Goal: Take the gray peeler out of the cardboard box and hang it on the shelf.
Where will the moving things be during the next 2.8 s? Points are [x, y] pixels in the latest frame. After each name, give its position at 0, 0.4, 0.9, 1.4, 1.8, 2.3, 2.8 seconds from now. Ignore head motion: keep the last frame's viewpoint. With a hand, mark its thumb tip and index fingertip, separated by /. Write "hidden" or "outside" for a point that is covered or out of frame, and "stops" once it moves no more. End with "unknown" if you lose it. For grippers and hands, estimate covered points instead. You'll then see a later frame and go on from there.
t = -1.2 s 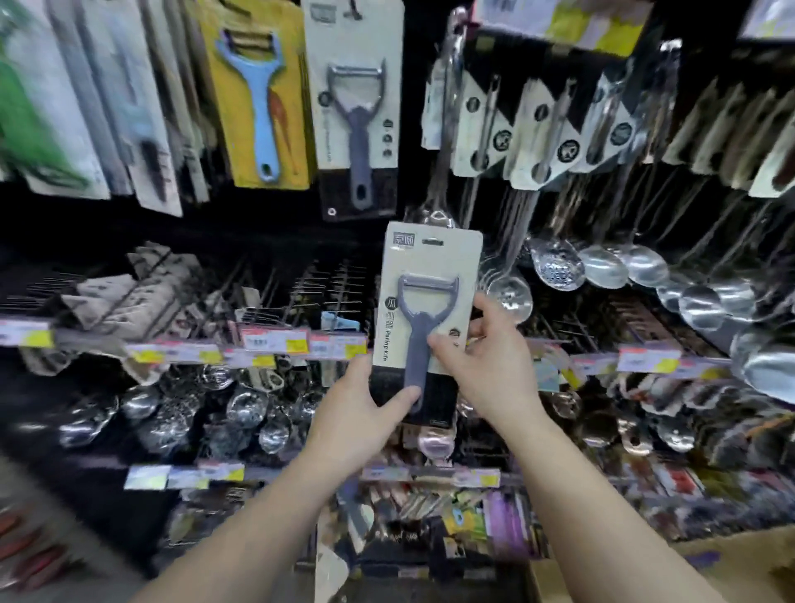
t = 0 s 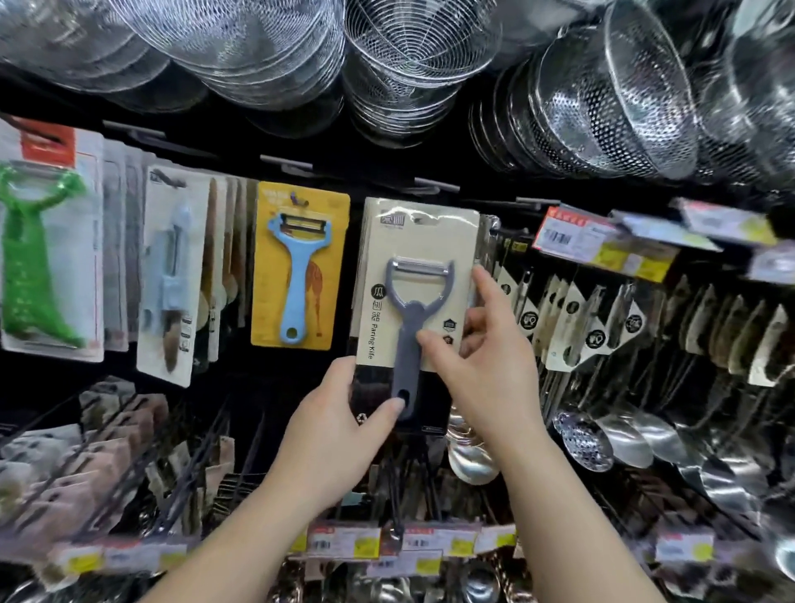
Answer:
gray peeler in white card packaging: [414, 313] [418, 308] [409, 306] [401, 300] stops
left hand: [398, 395]/[382, 363] [403, 387]/[390, 350] [393, 375]/[330, 316] [390, 376]/[352, 328] [376, 409]/[344, 358] [285, 462]/[261, 415] [178, 353]/[146, 323]
right hand: [423, 330]/[475, 258] [427, 319]/[474, 250] [416, 313]/[458, 255] [402, 344]/[442, 294] [394, 395]/[420, 348] [361, 450]/[395, 396] [187, 317]/[242, 273]

